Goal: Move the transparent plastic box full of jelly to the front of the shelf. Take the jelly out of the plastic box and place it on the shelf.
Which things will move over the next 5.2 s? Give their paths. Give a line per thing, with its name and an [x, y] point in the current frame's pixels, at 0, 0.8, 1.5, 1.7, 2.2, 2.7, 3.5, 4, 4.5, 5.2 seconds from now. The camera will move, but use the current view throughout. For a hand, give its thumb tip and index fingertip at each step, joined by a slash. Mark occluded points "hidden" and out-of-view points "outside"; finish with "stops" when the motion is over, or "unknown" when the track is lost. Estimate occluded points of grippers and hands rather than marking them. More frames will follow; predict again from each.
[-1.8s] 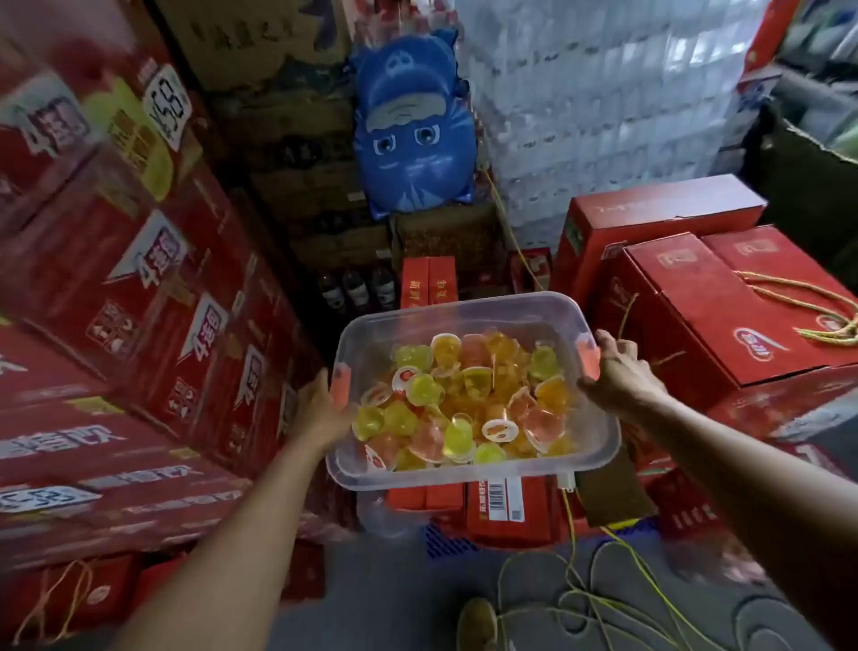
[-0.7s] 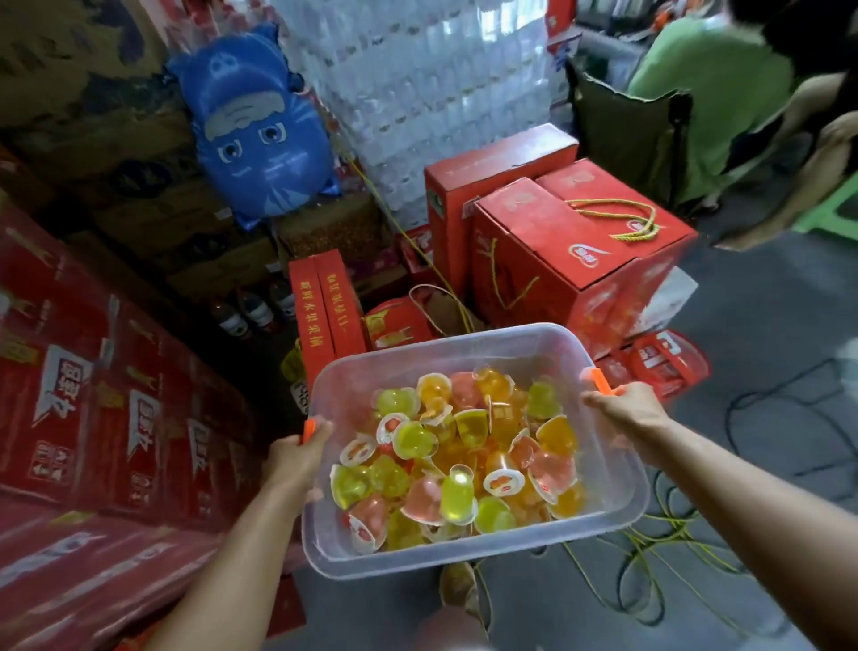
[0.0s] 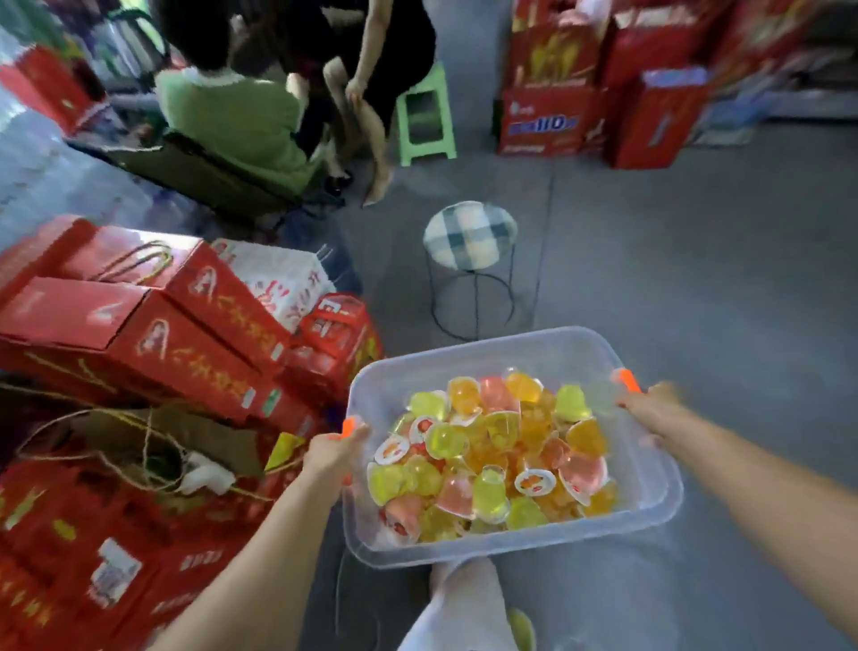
transparent plastic box with orange handles: [507, 446] [783, 209] outside outside outside outside outside outside outside outside
orange jelly cup: [523, 387] [523, 387] [523, 387] [523, 387] [523, 387] [523, 387] [523, 387] [523, 387] outside outside
green jelly cup: [446, 440] [446, 440] [446, 440] [446, 440] [446, 440] [446, 440] [446, 440] [446, 440] outside outside
left hand: [374, 421]/[362, 454] [677, 164]/[658, 180] outside/[857, 52] outside outside outside outside outside outside outside
right hand: [609, 398]/[632, 407] outside outside outside outside outside outside outside outside outside

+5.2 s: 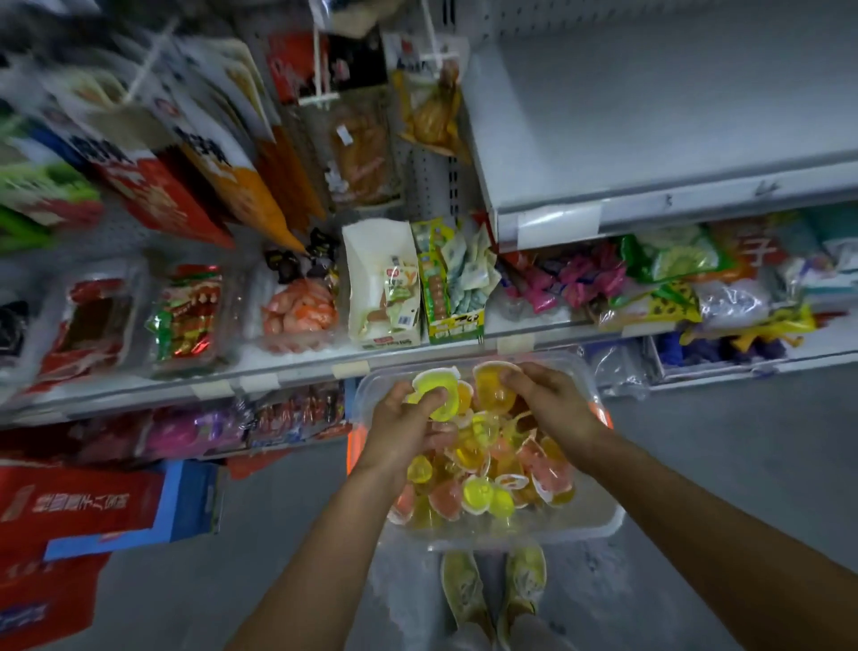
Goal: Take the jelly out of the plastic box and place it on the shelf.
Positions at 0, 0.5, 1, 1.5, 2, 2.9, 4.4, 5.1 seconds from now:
orange jelly cup: [495, 385] [567, 159] hidden outside outside outside stops
green jelly cup: [434, 393] [445, 173] outside outside outside outside hidden hidden
green jelly cup: hidden hidden hidden hidden hidden hidden [489, 419] [513, 403]
left hand: [445, 391]/[432, 386] [461, 161]/[435, 136] outside outside outside outside [468, 389]/[440, 385] [467, 389]/[450, 379]
right hand: [502, 373]/[494, 382] [584, 129]/[556, 151] unknown

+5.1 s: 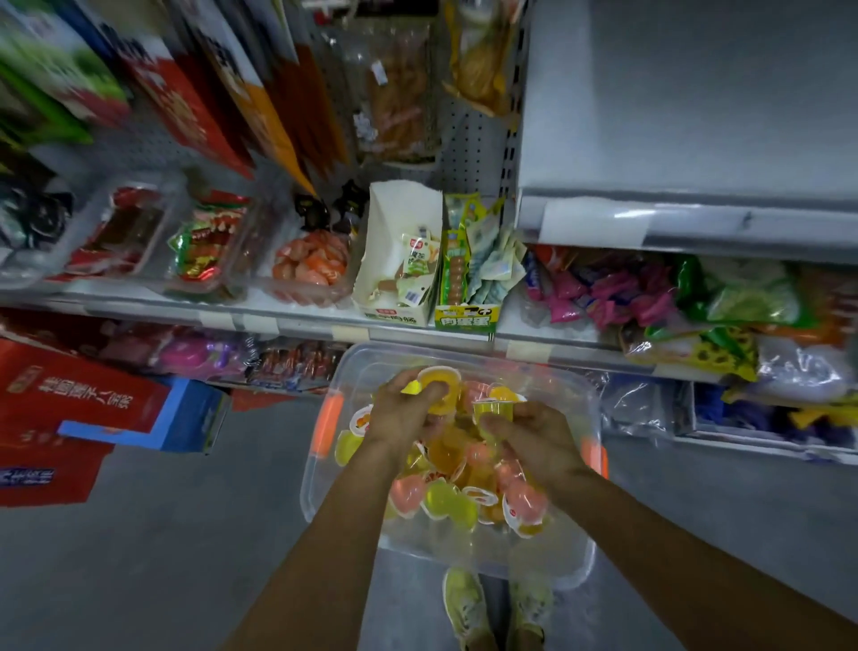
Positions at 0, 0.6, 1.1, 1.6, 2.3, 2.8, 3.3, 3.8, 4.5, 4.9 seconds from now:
orange jelly cup: [438, 391] [437, 139] hidden outside outside stops
green jelly cup: [492, 416] [615, 176] hidden hidden hidden hidden hidden hidden hidden hidden
orange jelly cup: [508, 403] [508, 403] [508, 403] [508, 403] [508, 403] [508, 403] [508, 403] [508, 403] [498, 403] [496, 418]
left hand: [446, 388]/[434, 372] [474, 137]/[443, 53] unknown
right hand: [481, 422]/[494, 422] [611, 158]/[636, 87] unknown

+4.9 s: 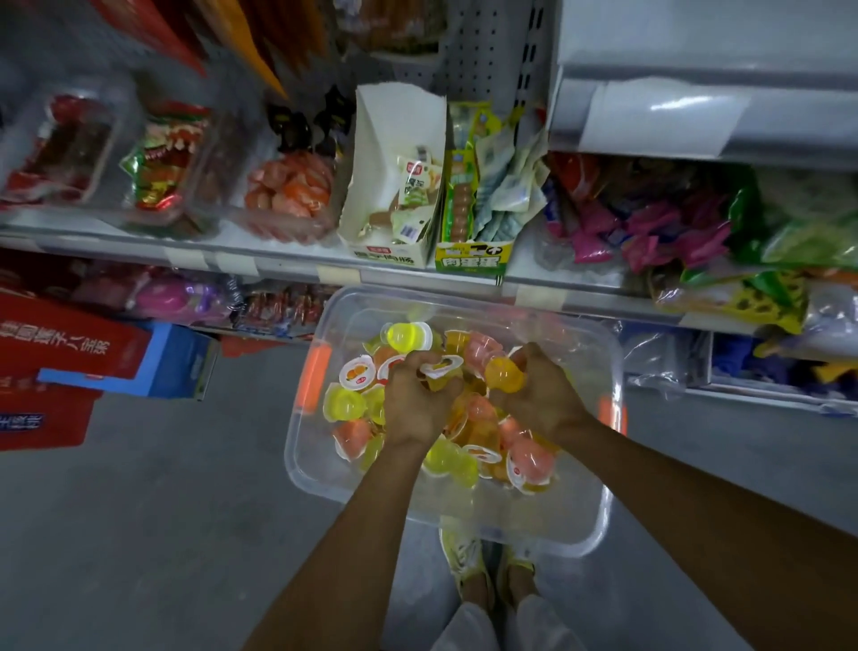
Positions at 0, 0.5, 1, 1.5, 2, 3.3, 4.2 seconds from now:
yellow-green jelly cup: [440, 372] [422, 341] hidden hidden hidden hidden hidden
orange jelly cup: [504, 375] [540, 338] hidden hidden hidden hidden hidden
left hand: [463, 381]/[446, 361] [448, 341]/[431, 304] unknown
right hand: [484, 392]/[507, 365] [513, 350]/[565, 308] unknown

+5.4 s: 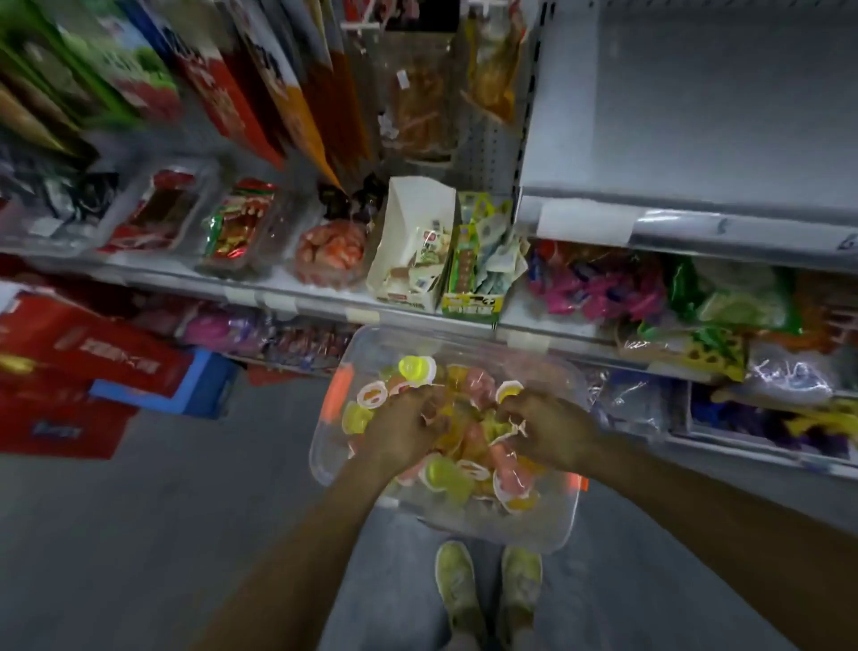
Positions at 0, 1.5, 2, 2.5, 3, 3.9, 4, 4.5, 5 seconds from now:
orange jelly cup: hidden [454, 384] [473, 266] outside hidden hidden hidden hidden outside
orange jelly cup: hidden [507, 398] [610, 274] outside hidden hidden hidden hidden hidden
left hand: [446, 421]/[444, 408] [463, 374]/[459, 378] [509, 258]/[478, 219] outside unknown
right hand: [506, 439]/[495, 423] [498, 373]/[497, 380] [589, 256]/[585, 236] outside unknown

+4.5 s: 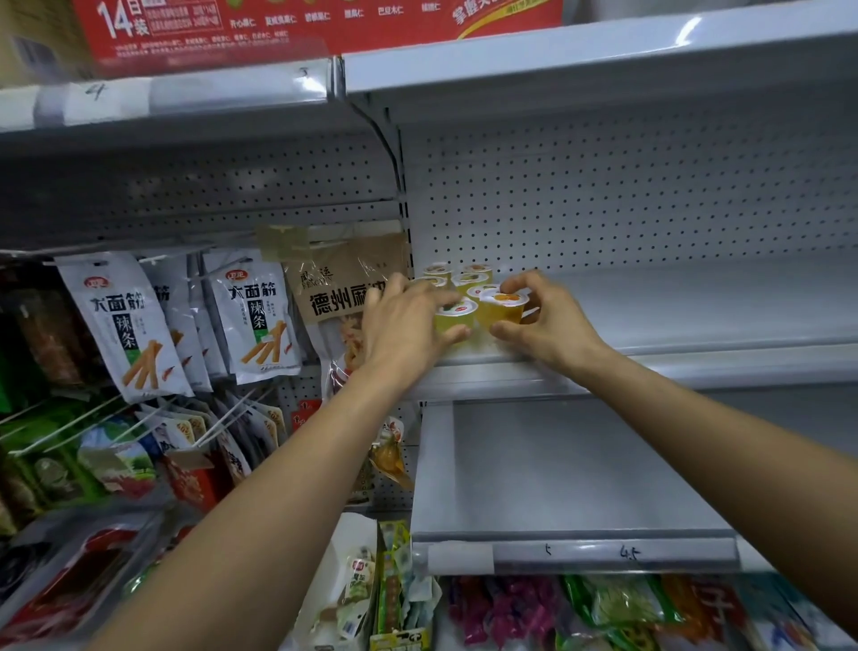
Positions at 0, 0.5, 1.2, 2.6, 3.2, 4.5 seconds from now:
orange jelly cup: [503, 311] [498, 318] [486, 331] stops
green jelly cup: hidden hidden hidden outside outside [415, 289]
green jelly cup: hidden hidden hidden outside outside [504, 300]
left hand: [476, 322]/[461, 287] [461, 322]/[457, 288] [384, 574]/[379, 546] outside outside [439, 288]/[405, 257]
right hand: [491, 324]/[500, 291] [489, 333]/[493, 296] [442, 558]/[430, 531] outside outside [485, 287]/[500, 279]

